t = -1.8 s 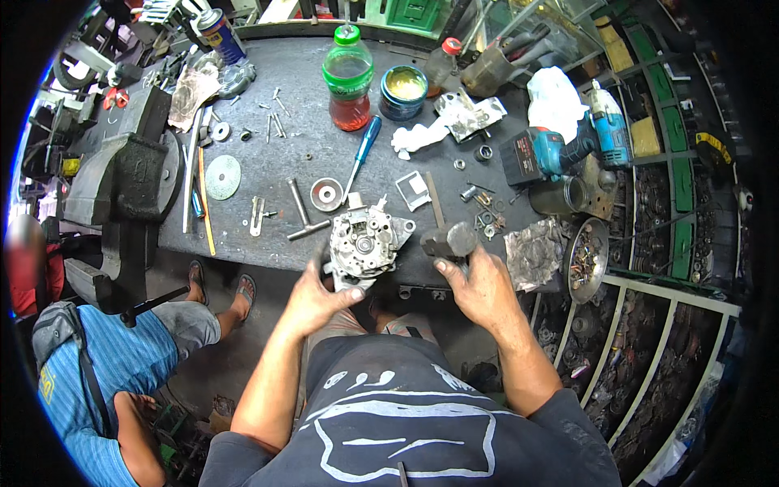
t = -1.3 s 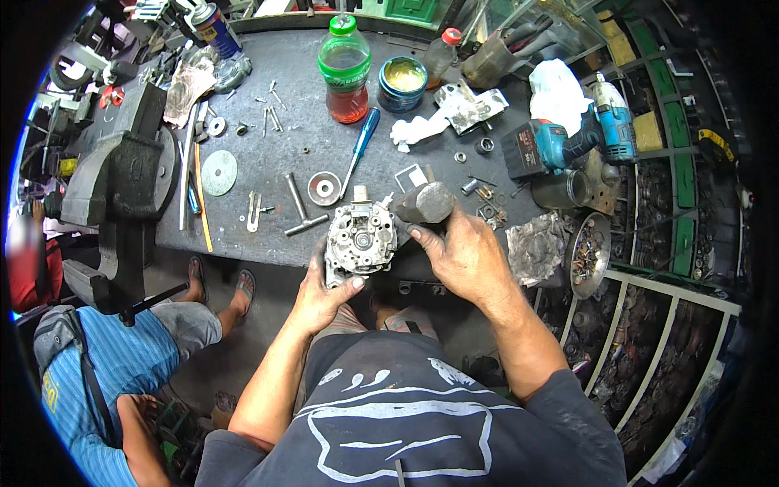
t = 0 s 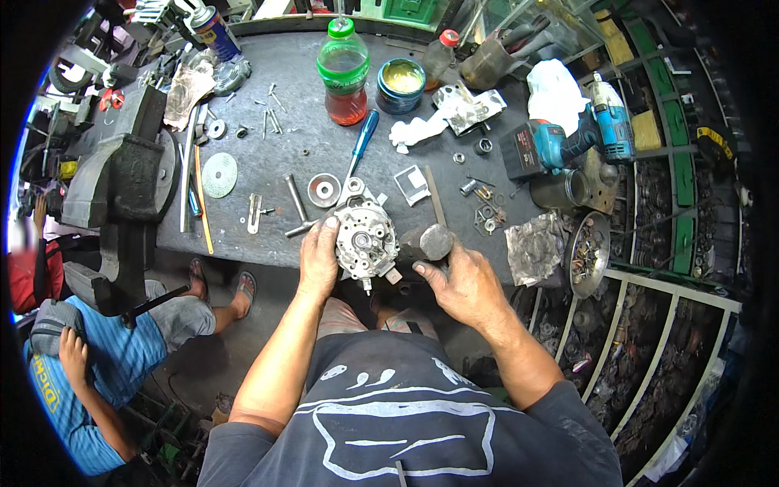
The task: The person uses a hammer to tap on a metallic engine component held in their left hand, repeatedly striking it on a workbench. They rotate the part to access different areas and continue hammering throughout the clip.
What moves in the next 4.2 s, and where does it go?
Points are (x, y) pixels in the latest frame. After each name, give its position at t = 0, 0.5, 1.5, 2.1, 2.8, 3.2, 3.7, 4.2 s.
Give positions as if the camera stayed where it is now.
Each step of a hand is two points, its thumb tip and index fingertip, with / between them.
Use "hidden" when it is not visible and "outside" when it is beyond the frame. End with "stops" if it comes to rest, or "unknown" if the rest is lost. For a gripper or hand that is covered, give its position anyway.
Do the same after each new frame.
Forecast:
small sledge hammer: (430, 243) (427, 256) (431, 223) (446, 227) (414, 212) (438, 229) (425, 228) (418, 224)
left hand: (332, 220)/(340, 217) (329, 223)/(339, 220) (360, 250)/(329, 218) (343, 236)/(309, 194) (354, 251)/(333, 217) (336, 242)/(295, 202) (348, 246)/(329, 221) (347, 246)/(330, 224)
right hand: (420, 267)/(438, 233) (421, 274)/(442, 237) (414, 247)/(439, 210) (433, 252)/(450, 219) (409, 239)/(428, 203) (426, 253)/(443, 228) (412, 251)/(430, 210) (408, 251)/(428, 217)

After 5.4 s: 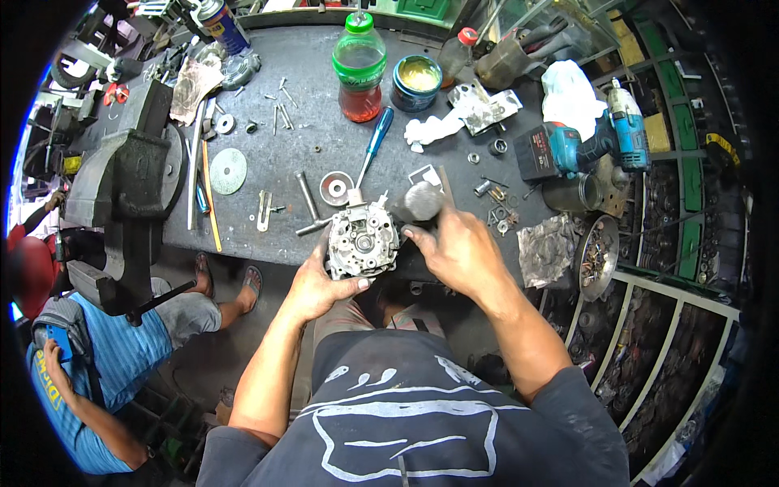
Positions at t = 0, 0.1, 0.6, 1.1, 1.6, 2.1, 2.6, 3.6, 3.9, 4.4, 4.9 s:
small sledge hammer: (417, 203) (413, 213) (423, 209) (477, 249) (465, 309) (441, 313) (457, 311) (418, 223) (394, 201) (391, 197) (391, 210)
short metal punch: (209, 113) (209, 113) (209, 113) (209, 113) (209, 113) (228, 142) (262, 189) hidden hidden hidden hidden
left hand: (365, 287)/(333, 235) (364, 292)/(333, 236) (365, 286)/(341, 239) (336, 260)/(304, 217) (276, 195)/(270, 181) (224, 109)/(223, 111) (285, 180)/(280, 165) (363, 226)/(361, 214) stops
right hand: (411, 232)/(432, 195) (413, 238)/(432, 203) (414, 236)/(432, 202) (453, 272)/(471, 258) (448, 329)/(465, 318) (427, 331)/(446, 324) (445, 330)/(463, 318) (417, 275)/(422, 223) (394, 248)/(410, 207) (390, 243)/(407, 206) (390, 255)/(405, 212)

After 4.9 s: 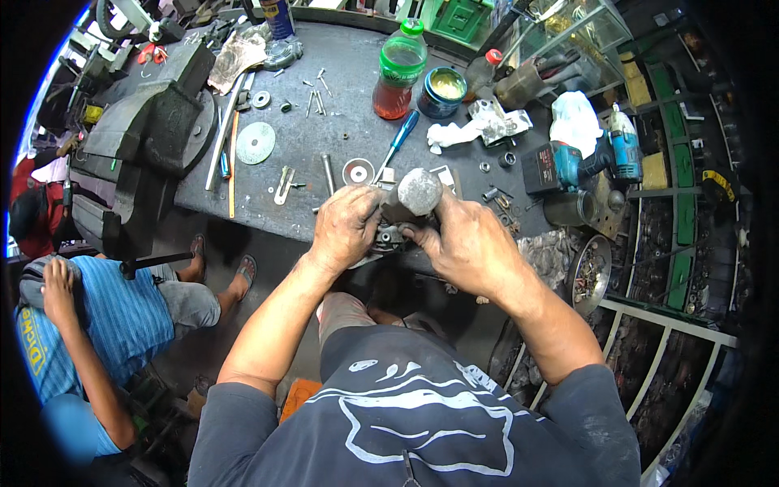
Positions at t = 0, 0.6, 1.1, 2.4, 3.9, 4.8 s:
small sledge hammer: (413, 196) (489, 209) (452, 189) (472, 192) stops
short metal punch: hidden (303, 181) (269, 178) hidden (276, 177) (276, 177)
long thin bolt: (309, 102) (309, 102) hidden (319, 134) hidden hidden
left hand: (378, 214)/(380, 197) (320, 175)/(316, 166) (276, 185)/(263, 177) (328, 148)/(319, 139) (367, 191)/(373, 177) (361, 197)/(361, 185)
right hand: (411, 232)/(428, 196) (480, 234)/(499, 201) (461, 210)/(474, 180) (465, 219)/(470, 205) (396, 261)/(404, 250) (405, 259)/(413, 250)

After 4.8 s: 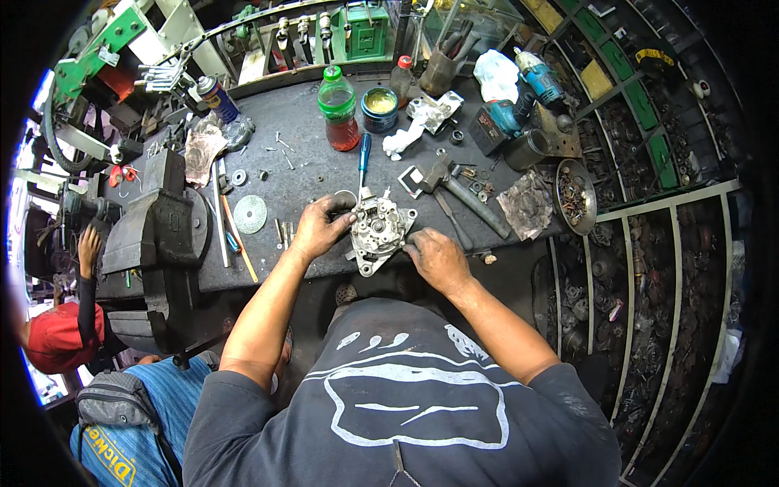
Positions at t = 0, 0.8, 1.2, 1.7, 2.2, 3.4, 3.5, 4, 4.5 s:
long thin bolt: (288, 159) (288, 159) (309, 194) (348, 254) hidden hidden hidden hidden hidden
left hand: (352, 217)/(348, 208) (346, 218)/(349, 207) (285, 159)/(289, 158) (356, 254)/(352, 242) (358, 253)/(353, 245) (360, 254)/(354, 247) (343, 233)/(334, 222) (280, 148)/(277, 143) (387, 241)/(371, 207)
right hand: (408, 250)/(411, 240) (412, 249)/(422, 241) (444, 258)/(449, 246) (443, 239)/(445, 221) (431, 240)/(430, 222) (417, 255)/(415, 239) (425, 252)/(424, 236) (440, 267)/(441, 251) (410, 202)/(408, 183)

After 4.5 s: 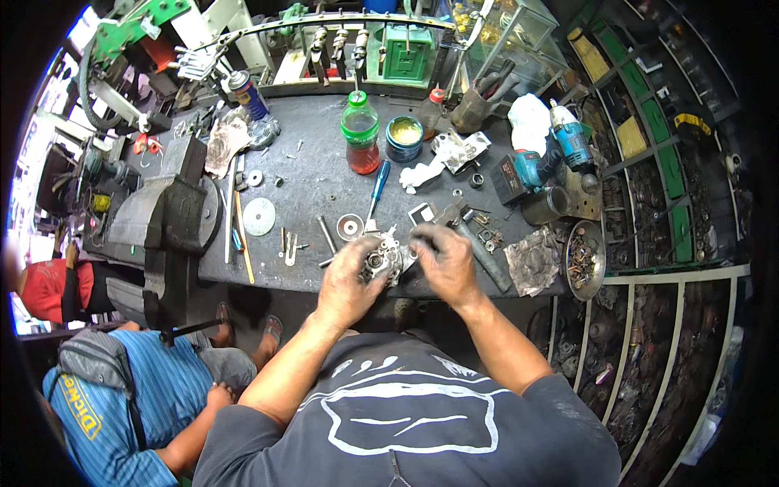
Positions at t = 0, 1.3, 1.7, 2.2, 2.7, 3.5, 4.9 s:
silver alternator: (382, 259) (367, 251) (357, 249) (351, 239) (356, 236) (353, 225) (352, 228)
small sledge hammer: (450, 215) (450, 215) (450, 215) (450, 215) (455, 215) (365, 325) (360, 299)
left hand: (384, 277)/(373, 242) (364, 287)/(340, 228) (363, 282)/(357, 206) (361, 267)/(351, 198) (356, 266)/(368, 199) (351, 245)/(373, 189) (352, 249)/(364, 185)
right hand: (412, 245)/(414, 226) (388, 312)/(396, 307) (371, 375)/(378, 362) (478, 259)/(495, 248) (470, 234)/(478, 228) (355, 360)/(367, 344) (353, 343)/(355, 335)

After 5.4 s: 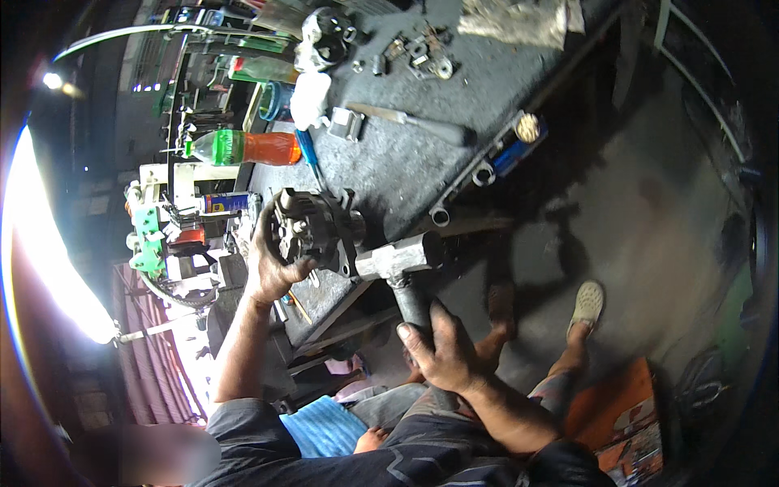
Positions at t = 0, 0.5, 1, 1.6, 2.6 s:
small sledge hammer: (399, 258) (400, 254) (386, 253) (340, 341) (350, 330)
right hand: (400, 328)/(413, 318) (405, 324)/(420, 320) (396, 325)/(410, 313) (407, 347)/(384, 323) (418, 326)/(384, 309)

